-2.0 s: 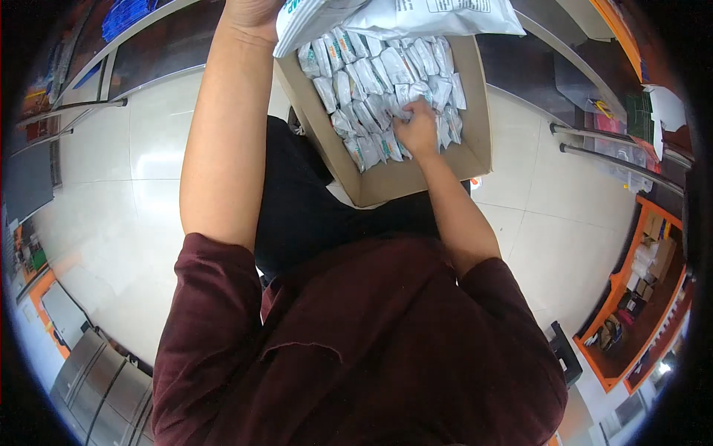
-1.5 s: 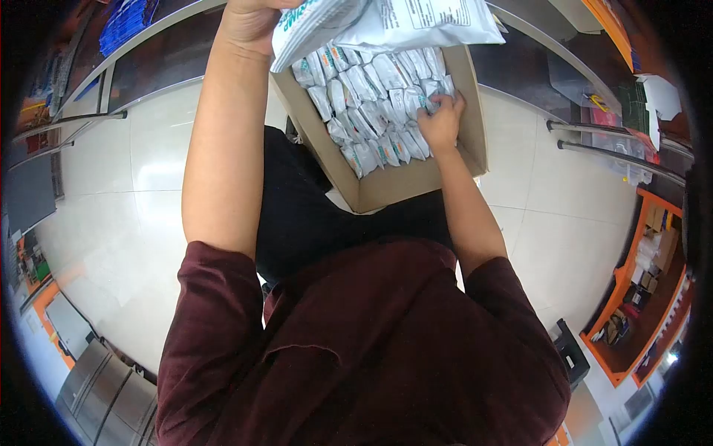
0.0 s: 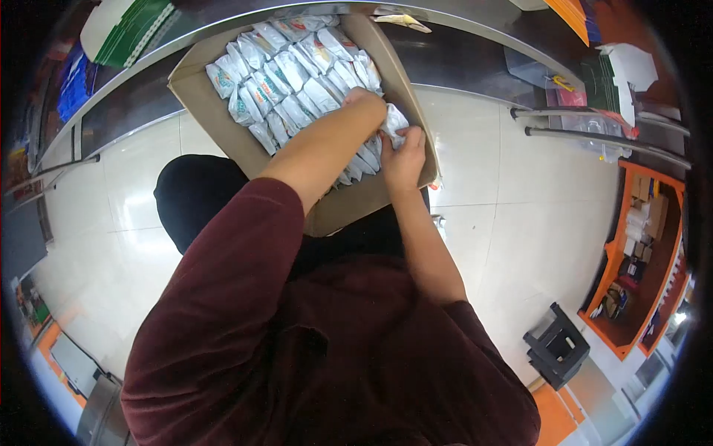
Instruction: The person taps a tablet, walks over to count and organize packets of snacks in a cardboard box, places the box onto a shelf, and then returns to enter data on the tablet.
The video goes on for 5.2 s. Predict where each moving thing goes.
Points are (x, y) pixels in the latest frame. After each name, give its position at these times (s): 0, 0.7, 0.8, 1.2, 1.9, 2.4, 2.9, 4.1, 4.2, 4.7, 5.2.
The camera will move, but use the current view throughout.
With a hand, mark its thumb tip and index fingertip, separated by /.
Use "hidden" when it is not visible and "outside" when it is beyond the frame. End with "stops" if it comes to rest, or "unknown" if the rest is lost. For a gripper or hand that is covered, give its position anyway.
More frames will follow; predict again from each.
white shrimp cracker packet: hidden hidden (334, 157) (338, 157) (337, 159) (217, 88) (214, 88) (210, 91) (212, 89) (215, 87) (187, 90)
white shrimp cracker packet: (394, 123) (377, 90) (378, 86) hidden hidden (283, 91) (283, 91) (283, 91) (283, 91) (283, 91) hidden
left hand: (355, 132)/(355, 126) (334, 147)/(352, 120) (335, 142)/(341, 134) (332, 149)/(352, 119) (332, 157)/(372, 107) (214, 94)/outside (201, 94)/(205, 9) (199, 96)/(198, 12) (200, 94)/(201, 11) (200, 90)/(203, 12) (177, 91)/(184, 32)
right hand: (389, 135)/(400, 129) (375, 115)/(379, 105) (376, 119)/(383, 97) (373, 105)/(376, 96) (375, 109)/(382, 86) (368, 125)/(374, 94) (338, 103)/(339, 73) (306, 145)/(283, 121) (301, 149)/(275, 127) (278, 165)/(255, 149) (318, 78)/(318, 46)

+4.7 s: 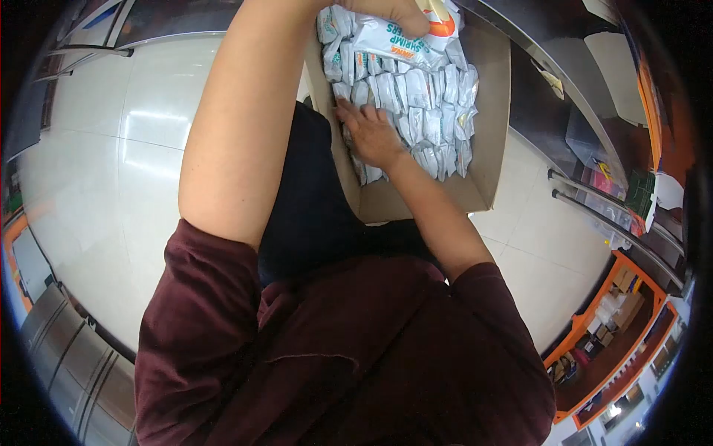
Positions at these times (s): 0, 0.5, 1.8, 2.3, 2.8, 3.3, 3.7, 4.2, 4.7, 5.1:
white shrimp cracker packet: (405, 33) (378, 15) (373, 11) (375, 19) (397, 68) (405, 64) (412, 62) (420, 58) hidden hidden
white shrimp cracker packet: hidden hidden hidden hidden (477, 73) (473, 28) (457, 23) (444, 14) (430, 4) outside
left hand: (407, 28)/outside (393, 9)/outside (383, 2)/outside (383, 11)/outside (403, 70)/(418, 44) (426, 56)/(442, 46) (424, 56)/(439, 44) (416, 58)/(426, 43) (433, 181)/(439, 162) (443, 178)/(439, 164)
right hand: (357, 135)/(342, 109) (439, 75)/(455, 48) (370, 91)/(359, 67) (358, 91)/(348, 67) (474, 69)/(473, 65) (470, 53)/(482, 43) (453, 39)/(460, 33) (465, 44)/(472, 29) (448, 25)/outside (428, 30)/outside

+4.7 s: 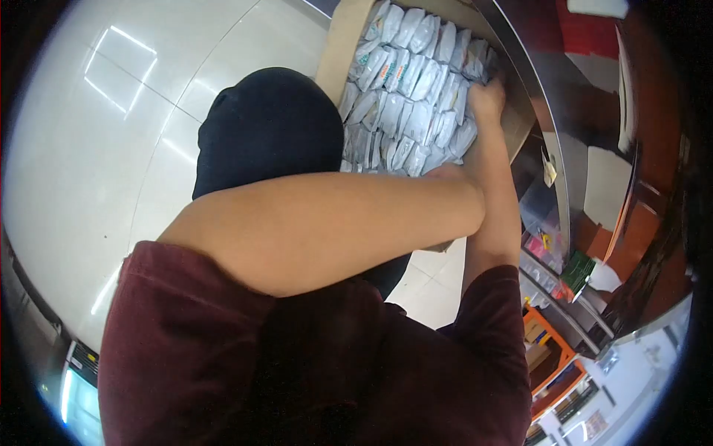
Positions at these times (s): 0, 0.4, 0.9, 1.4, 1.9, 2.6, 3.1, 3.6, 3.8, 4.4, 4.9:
cardboard box of snack packets: (421, 106) (421, 106) (421, 106) (421, 106) (421, 106) (421, 106) (421, 106) (421, 106) (421, 106) (413, 139) (423, 145)
white shrimp cracker packet: hidden hidden hidden hidden (417, 180) (494, 104) hidden hidden hidden hidden hidden
white shrimp cracker packet: hidden hidden hidden hidden hidden hidden hidden hidden hidden (459, 300) (401, 278)
left hand: (417, 221)/(425, 203) (420, 217)/(418, 201) (416, 217)/(416, 204) (410, 223)/(413, 204) (401, 213)/(401, 186) (515, 85)/(512, 70) unknown
right hand: (479, 82)/(498, 61) (464, 80)/(474, 45) (443, 73)/(436, 32) (423, 67)/(408, 24) (395, 57)/(379, 14) (504, 106)/(517, 101) unknown

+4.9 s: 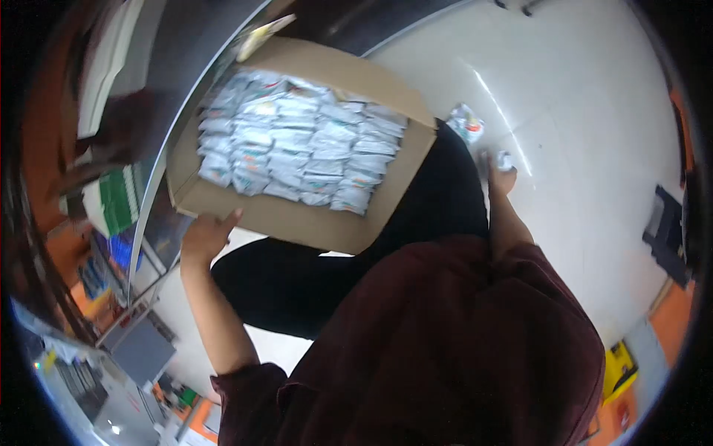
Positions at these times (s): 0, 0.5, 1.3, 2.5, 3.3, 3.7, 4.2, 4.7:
cardboard box of snack packets: (299, 145) (292, 150) (292, 150) (292, 150) (292, 159) (314, 139) (338, 36) (327, 59)
white shrimp cracker packet: (505, 162) (463, 117) hidden (520, 157) hidden hidden hidden hidden
white shrimp cracker packet: (465, 123) hidden hidden (496, 152) (280, 281) (280, 281) hidden hidden
left hand: (240, 210)/(221, 238) (284, 205)/(274, 198) (317, 185)/(303, 161) (237, 133)/(207, 124) (212, 198)/(188, 207) (223, 226)/(207, 214) (247, 243)/(214, 218) (267, 350)/(247, 347)
right hand: (484, 154)/(499, 161) (456, 126)/(477, 116) (482, 165)/(484, 168) (498, 153)/(527, 135) (418, 125)/(418, 117) (452, 113)/(452, 106) outside (364, 43)/(378, 38)

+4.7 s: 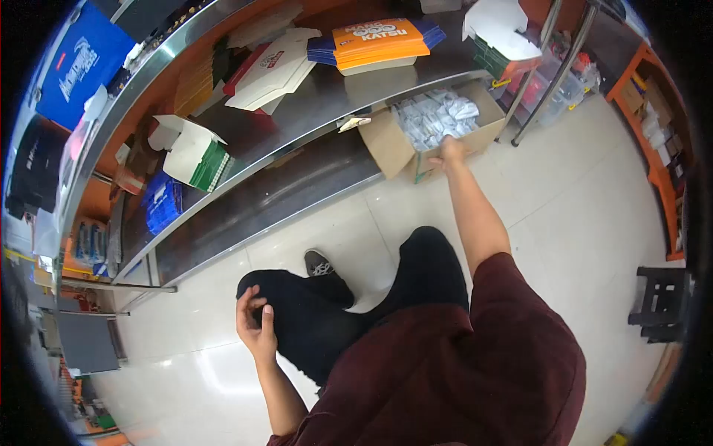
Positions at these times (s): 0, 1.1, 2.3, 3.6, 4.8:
cardboard box of snack packets: (435, 125) (423, 81) hidden hidden hidden
left hand: (269, 306)/(251, 290) (275, 387)/(266, 375) (128, 435)/(134, 435) (55, 313)/(59, 314) (48, 258)/(47, 254)
right hand: (445, 135)/(450, 140) (372, 382)/(400, 356) (97, 307)/(106, 299) (44, 274)/(43, 264) (46, 268)/(44, 261)

